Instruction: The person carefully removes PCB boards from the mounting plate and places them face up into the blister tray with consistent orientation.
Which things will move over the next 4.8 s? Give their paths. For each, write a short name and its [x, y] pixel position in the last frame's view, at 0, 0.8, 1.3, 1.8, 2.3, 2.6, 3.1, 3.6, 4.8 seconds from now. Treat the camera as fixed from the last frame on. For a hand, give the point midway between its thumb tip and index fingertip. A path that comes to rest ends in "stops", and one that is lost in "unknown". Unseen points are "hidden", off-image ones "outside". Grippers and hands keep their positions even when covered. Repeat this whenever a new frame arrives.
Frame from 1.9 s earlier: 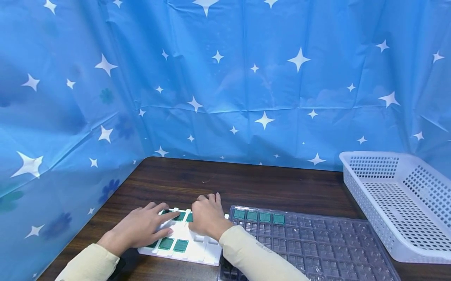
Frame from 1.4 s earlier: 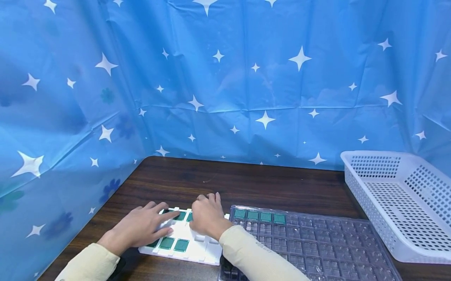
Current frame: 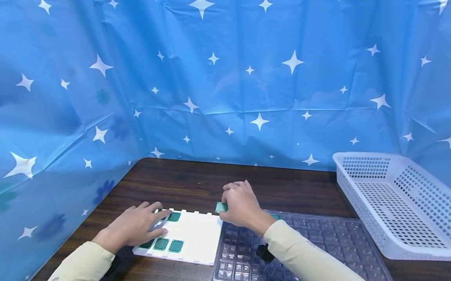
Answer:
small green square PCB: [222, 208] [255, 216] [231, 222] [229, 223] [230, 223] [231, 223] [231, 223] [232, 224] hidden
right hand: [211, 203] [237, 212] [221, 216] [220, 219] [221, 218] [222, 219] [217, 217] [217, 218] [209, 219]

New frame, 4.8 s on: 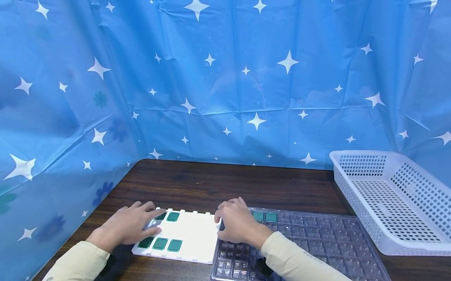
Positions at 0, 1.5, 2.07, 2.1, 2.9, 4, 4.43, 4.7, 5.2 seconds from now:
right hand: [207, 219] [191, 225] [174, 233] [174, 233] [172, 235] [173, 237] [173, 238] [173, 237] [177, 235]

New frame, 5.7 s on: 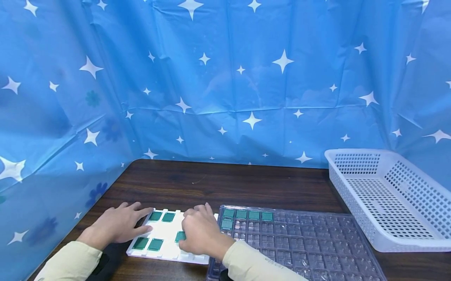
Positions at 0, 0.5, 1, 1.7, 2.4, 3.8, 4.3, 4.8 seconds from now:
small green square PCB: [181, 237] [188, 233] [199, 229] [208, 226] [219, 223] [232, 222] [236, 223] [239, 223]
right hand: [180, 231] [187, 227] [196, 223] [203, 221] [213, 218] [224, 217] stops

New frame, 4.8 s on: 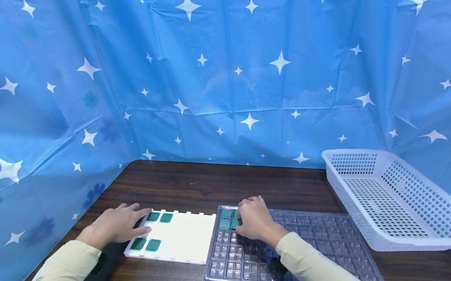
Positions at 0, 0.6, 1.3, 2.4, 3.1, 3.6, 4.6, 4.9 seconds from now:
right hand: [225, 216] [226, 219] [221, 215] [205, 214] [195, 213] [188, 215] [185, 215] [183, 215]

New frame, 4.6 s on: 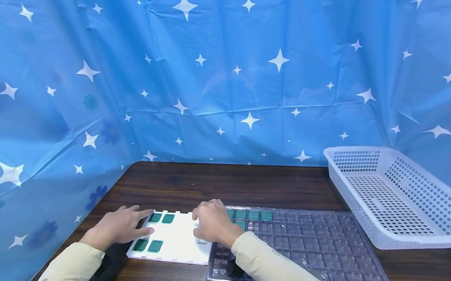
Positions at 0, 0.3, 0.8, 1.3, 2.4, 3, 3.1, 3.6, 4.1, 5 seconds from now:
right hand: [187, 216] [185, 215] [180, 215] [174, 215] [166, 213] [163, 212] [163, 211] [164, 214] stops

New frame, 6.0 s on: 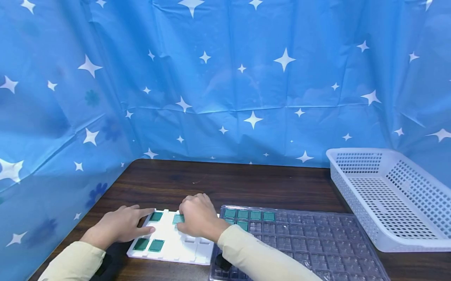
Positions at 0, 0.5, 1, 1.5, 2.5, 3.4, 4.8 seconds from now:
small green square PCB: [178, 219] [190, 219] [197, 218] [207, 220] [220, 220] [233, 221] [251, 222]
right hand: [175, 214] [183, 211] [190, 212] [199, 213] [210, 213] [221, 213] [236, 214]

